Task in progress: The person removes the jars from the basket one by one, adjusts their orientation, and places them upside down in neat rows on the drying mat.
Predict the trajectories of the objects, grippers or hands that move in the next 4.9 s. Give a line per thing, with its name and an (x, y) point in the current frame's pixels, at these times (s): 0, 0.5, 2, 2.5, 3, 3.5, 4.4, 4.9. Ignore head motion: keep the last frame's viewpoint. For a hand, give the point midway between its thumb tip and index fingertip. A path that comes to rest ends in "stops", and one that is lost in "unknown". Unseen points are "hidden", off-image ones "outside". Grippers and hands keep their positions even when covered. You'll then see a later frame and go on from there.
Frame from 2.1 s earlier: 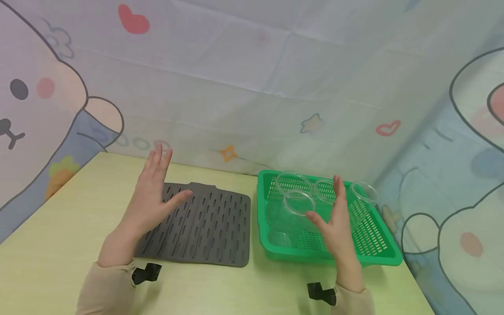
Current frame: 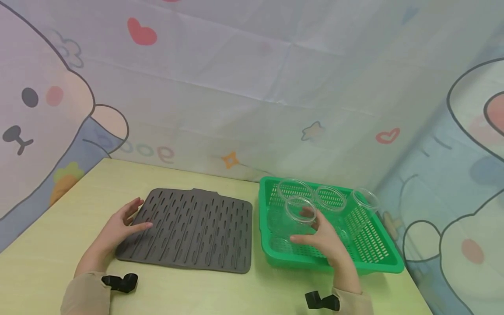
clear plastic jar: (291, 227) (290, 228) (326, 201) (311, 179) (288, 178) (271, 186) (240, 192) (231, 196)
right hand: (292, 217) (290, 218) (320, 193) (304, 176) (282, 173) (260, 177) (226, 187) (219, 194)

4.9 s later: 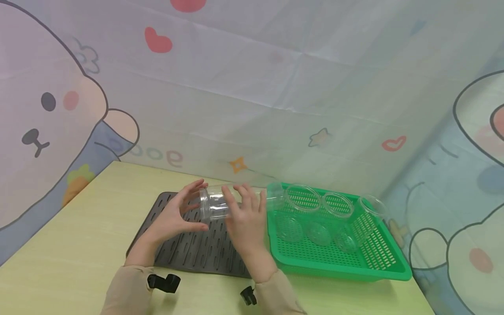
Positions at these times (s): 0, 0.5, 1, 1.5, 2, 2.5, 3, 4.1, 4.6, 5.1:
clear plastic jar: (241, 200) (238, 203) (236, 204) (234, 204) (227, 200) (219, 192) (220, 190) (227, 197) (230, 199) (231, 202)
left hand: (208, 199) (210, 202) (210, 202) (207, 201) (200, 196) (192, 193) (193, 193) (200, 196) (202, 198) (203, 199)
right hand: (228, 197) (224, 202) (223, 202) (221, 203) (217, 205) (247, 189) (268, 189) (248, 198) (245, 200) (244, 198)

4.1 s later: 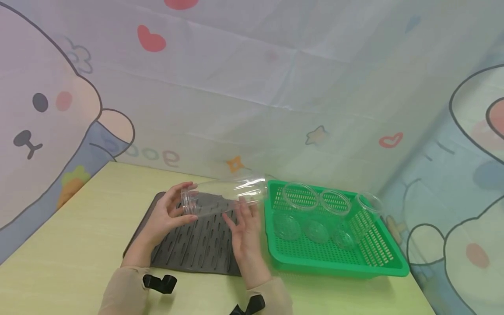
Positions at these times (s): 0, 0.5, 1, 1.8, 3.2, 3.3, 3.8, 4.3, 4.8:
clear plastic jar: (224, 196) (228, 199) (229, 201) (226, 202) (213, 183) (210, 180) (199, 175) (186, 173) (174, 178)
left hand: (197, 196) (199, 198) (200, 199) (198, 201) (160, 203) (159, 204) (159, 209) (158, 212) (157, 214)
right hand: (245, 197) (243, 199) (241, 197) (241, 196) (228, 176) (227, 174) (207, 168) (190, 168) (183, 171)

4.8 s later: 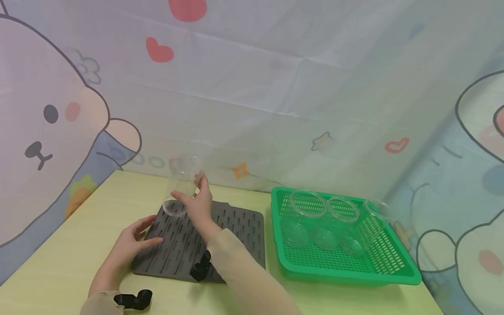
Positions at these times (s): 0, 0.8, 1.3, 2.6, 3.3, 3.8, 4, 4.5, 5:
right hand: (189, 178) (184, 182) (184, 186) (191, 184) (210, 168) (275, 167) (293, 169) (338, 177) (373, 190)

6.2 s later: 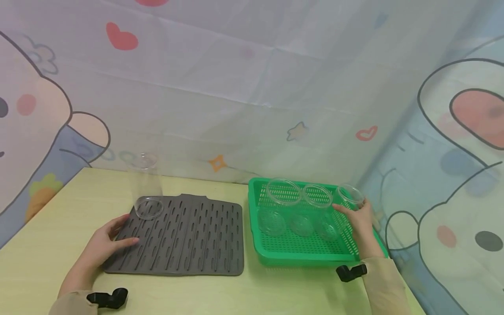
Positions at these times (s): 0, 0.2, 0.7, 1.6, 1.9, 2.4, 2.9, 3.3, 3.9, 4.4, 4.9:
clear plastic jar: (339, 213) (340, 212) (339, 212) (342, 208) (349, 199) (355, 187) (335, 176) (308, 176) (278, 192) (254, 199) (241, 204)
right hand: (342, 198) (339, 200) (336, 203) (339, 198) (345, 189) (346, 178) (329, 171) (302, 171) (263, 184) (238, 197) (226, 204)

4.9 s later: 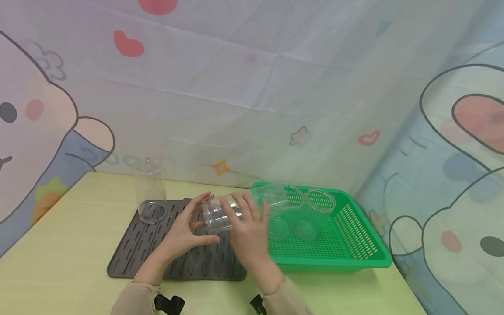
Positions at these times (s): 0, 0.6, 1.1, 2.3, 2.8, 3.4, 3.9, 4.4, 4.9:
clear plastic jar: (245, 207) (242, 210) (240, 210) (223, 198) (223, 196) (230, 199) (236, 202) stops
left hand: (216, 211) (215, 212) (214, 210) (198, 202) (199, 201) (204, 203) (208, 205) stops
right hand: (229, 208) (228, 210) (227, 209) (266, 186) (271, 190) (254, 197) (247, 198) stops

